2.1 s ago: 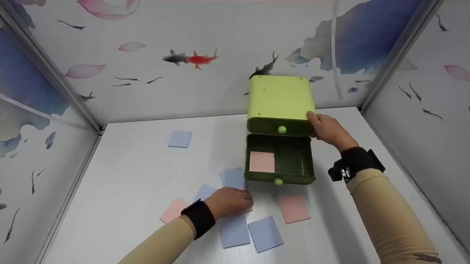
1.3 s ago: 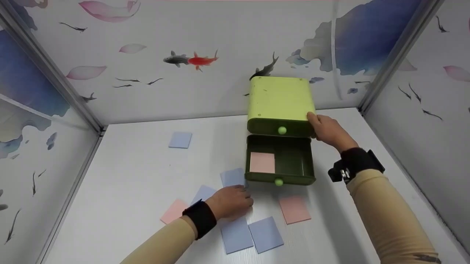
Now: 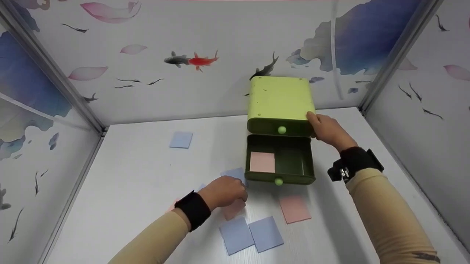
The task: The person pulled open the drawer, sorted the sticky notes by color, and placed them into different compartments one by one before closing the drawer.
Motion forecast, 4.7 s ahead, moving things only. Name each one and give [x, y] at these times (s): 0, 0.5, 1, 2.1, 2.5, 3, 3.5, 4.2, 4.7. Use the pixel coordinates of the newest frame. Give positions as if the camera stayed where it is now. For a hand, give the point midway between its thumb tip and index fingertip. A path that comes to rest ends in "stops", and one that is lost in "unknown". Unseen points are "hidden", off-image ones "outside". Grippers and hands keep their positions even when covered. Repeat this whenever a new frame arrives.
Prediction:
pink sticky note pad: [233, 209] [231, 201] [232, 184] [262, 149] [269, 155] [268, 160] stops
left hand: [244, 198] [243, 191] [242, 175] [267, 140] [274, 146] [273, 149] [266, 153] stops

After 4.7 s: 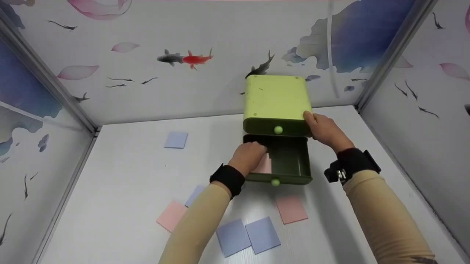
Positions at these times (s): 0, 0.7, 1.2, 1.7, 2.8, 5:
left hand: [262, 156] [259, 153] [249, 149] [214, 165] [186, 210] unknown

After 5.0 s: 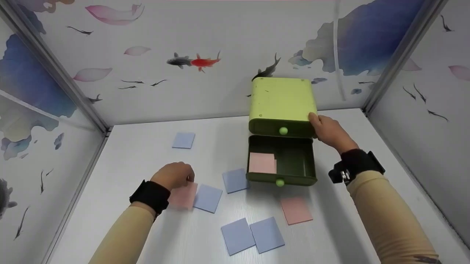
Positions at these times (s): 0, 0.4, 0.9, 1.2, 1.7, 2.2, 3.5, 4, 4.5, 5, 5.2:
pink sticky note pad: hidden [194, 184] [214, 171] [229, 164] [250, 151] [276, 152] [295, 166] [294, 168] [289, 168] stops

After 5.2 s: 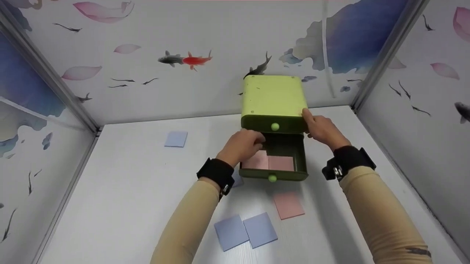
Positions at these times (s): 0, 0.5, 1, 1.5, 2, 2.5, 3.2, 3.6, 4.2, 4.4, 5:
pink sticky note pad: [289, 205] [289, 205] [289, 205] [289, 205] [284, 207] [286, 209] [297, 215] [302, 216] [323, 204] [328, 193] [331, 167]
left hand: [265, 144] [246, 135] [241, 120] [245, 113] [249, 113] stops
right hand: [307, 120] [318, 147] [312, 183] [294, 201] [284, 207] [285, 209] [291, 209] [297, 204] [316, 191] [321, 181] [325, 155]

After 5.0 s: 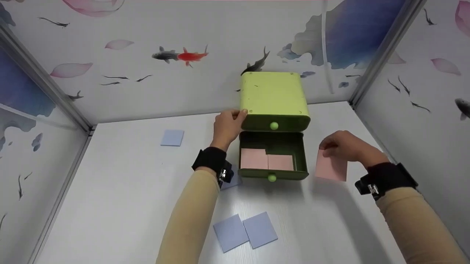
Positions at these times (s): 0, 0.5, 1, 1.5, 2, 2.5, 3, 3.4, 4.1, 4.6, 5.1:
pink sticky note pad: [331, 166] [314, 149] [291, 151] [281, 157] [279, 159] [277, 159] [280, 152] stops
right hand: [325, 154] [309, 139] [286, 141] [277, 150] [276, 155] [275, 156] [278, 150] [277, 160] [274, 198] [273, 197] [271, 185]

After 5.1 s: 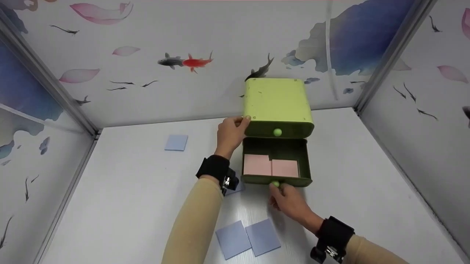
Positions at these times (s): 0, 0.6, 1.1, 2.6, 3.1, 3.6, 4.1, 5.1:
green drawer with round knob: [277, 162] [277, 157] [276, 152] [275, 144] stops
left hand: [251, 119] [251, 119] [250, 119] [251, 118] [251, 117] [251, 118] [250, 120] [248, 136]
right hand: [274, 192] [275, 181] [275, 169] [274, 151] [273, 150] [274, 150] [275, 152] [276, 163]

